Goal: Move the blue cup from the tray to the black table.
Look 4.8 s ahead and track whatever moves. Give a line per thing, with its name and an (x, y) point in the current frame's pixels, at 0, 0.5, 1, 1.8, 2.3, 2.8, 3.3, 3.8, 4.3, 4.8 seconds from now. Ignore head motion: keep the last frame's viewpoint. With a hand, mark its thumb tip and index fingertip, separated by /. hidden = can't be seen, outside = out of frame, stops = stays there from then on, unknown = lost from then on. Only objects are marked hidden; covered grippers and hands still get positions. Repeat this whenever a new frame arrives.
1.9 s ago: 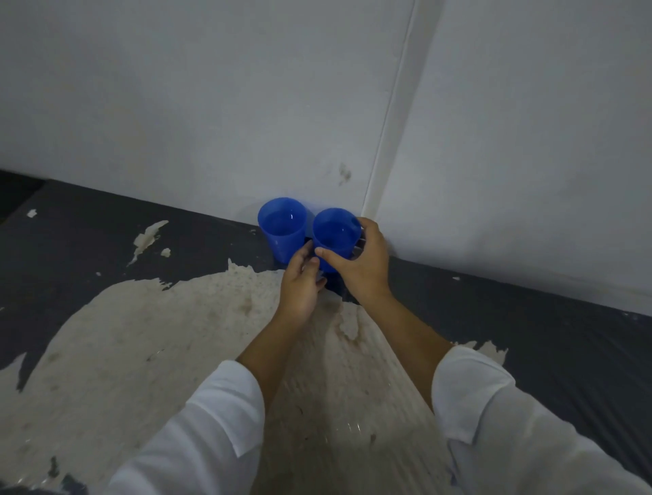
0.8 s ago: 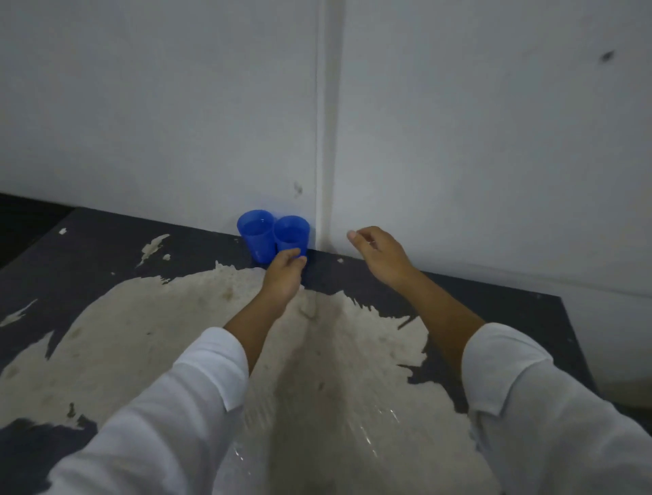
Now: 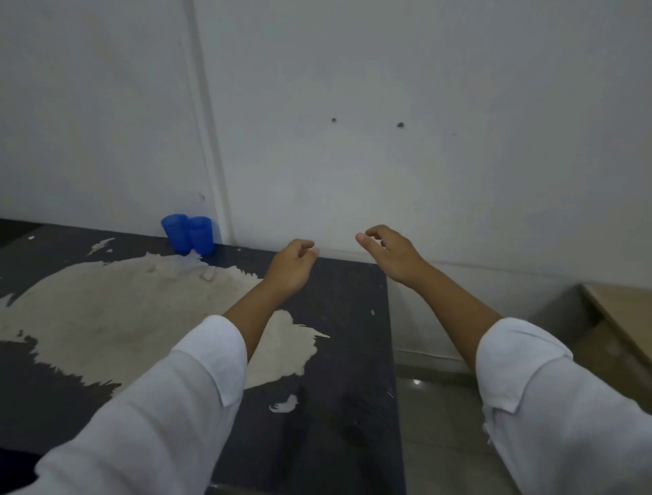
left hand: (314, 246)/(312, 242) (408, 302)/(399, 290) outside/(641, 334) outside outside outside outside outside outside outside
right hand: (359, 234)/(365, 233) (471, 300)/(470, 285) outside outside outside outside outside outside outside outside

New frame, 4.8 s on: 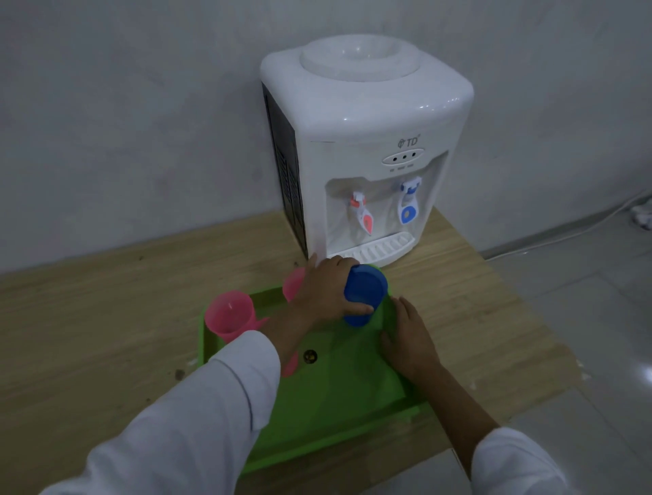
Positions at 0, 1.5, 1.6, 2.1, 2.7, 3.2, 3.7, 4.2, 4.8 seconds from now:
blue plastic cup: (364, 294) outside outside outside hidden hidden hidden hidden outside
left hand: (374, 308)/(359, 264) outside outside unknown
right hand: (381, 333)/(393, 298) outside outside outside unknown

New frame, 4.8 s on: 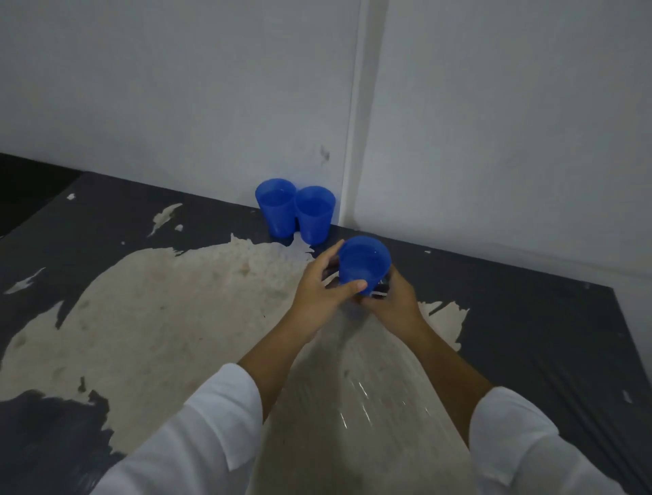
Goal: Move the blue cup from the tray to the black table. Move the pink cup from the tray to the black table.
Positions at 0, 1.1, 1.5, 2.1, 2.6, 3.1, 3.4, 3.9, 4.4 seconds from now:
blue plastic cup: (363, 265) (355, 221) (356, 221) (353, 224) (353, 224) (353, 224) hidden hidden hidden
left hand: (365, 280)/(344, 242) (342, 244)/(338, 225) (344, 248)/(340, 230) (421, 305)/(409, 283) outside outside outside outside unknown
right hand: (347, 292)/(363, 258) (340, 243)/(357, 223) (342, 245)/(357, 225) (457, 291)/(463, 269) outside outside outside unknown

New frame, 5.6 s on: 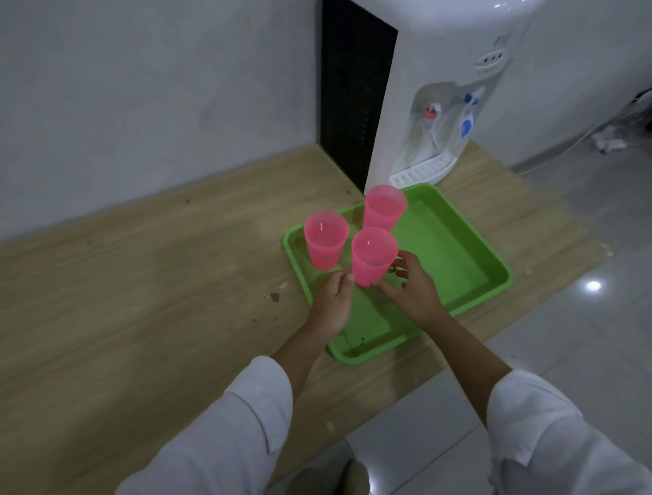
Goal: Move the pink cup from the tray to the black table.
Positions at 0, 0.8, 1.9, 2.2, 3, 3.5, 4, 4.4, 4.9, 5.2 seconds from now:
pink plastic cup: (373, 256) (383, 255) (562, 453) outside hidden hidden hidden hidden hidden hidden
left hand: (351, 273)/(358, 277) (358, 267)/(368, 264) (512, 431)/(516, 436) outside unknown
right hand: (367, 284)/(392, 252) (369, 276)/(386, 240) (524, 473)/(603, 439) outside unknown

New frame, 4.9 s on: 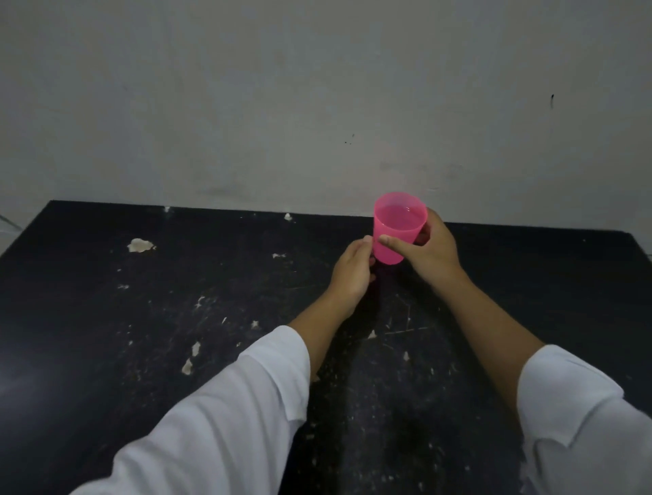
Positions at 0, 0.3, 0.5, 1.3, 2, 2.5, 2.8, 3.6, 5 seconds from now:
pink plastic cup: (397, 227) (404, 219) (405, 214) stops
left hand: (367, 236)/(379, 239) (377, 229)/(386, 227) (382, 230)/(387, 221) (384, 230)/(389, 220) (266, 290)/(274, 274) outside outside unknown
right hand: (378, 238)/(404, 207) (386, 229)/(412, 200) (386, 224)/(413, 196) (389, 218)/(419, 195) (311, 287)/(332, 255) outside outside unknown

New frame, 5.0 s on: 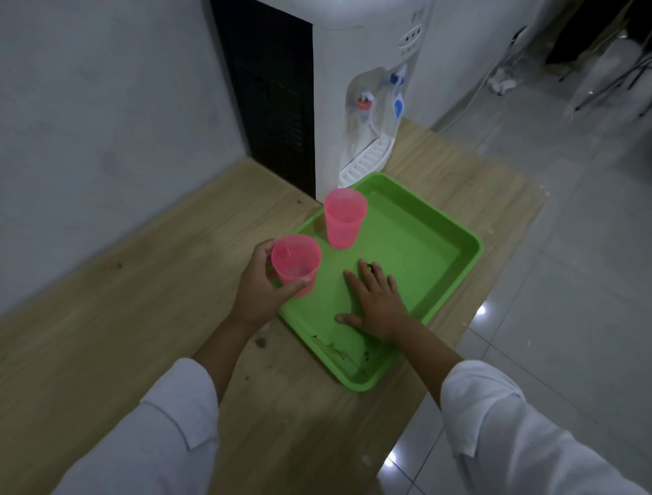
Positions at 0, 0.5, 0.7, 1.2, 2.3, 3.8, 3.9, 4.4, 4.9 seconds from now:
pink plastic cup: (296, 263) (341, 280) (393, 298) outside hidden hidden hidden hidden hidden
left hand: (310, 285)/(286, 243) (357, 296)/(332, 243) (404, 318)/(383, 258) outside unknown
right hand: (335, 315)/(347, 266) (342, 314)/(362, 270) (368, 328)/(392, 284) (590, 478)/(634, 429) unknown

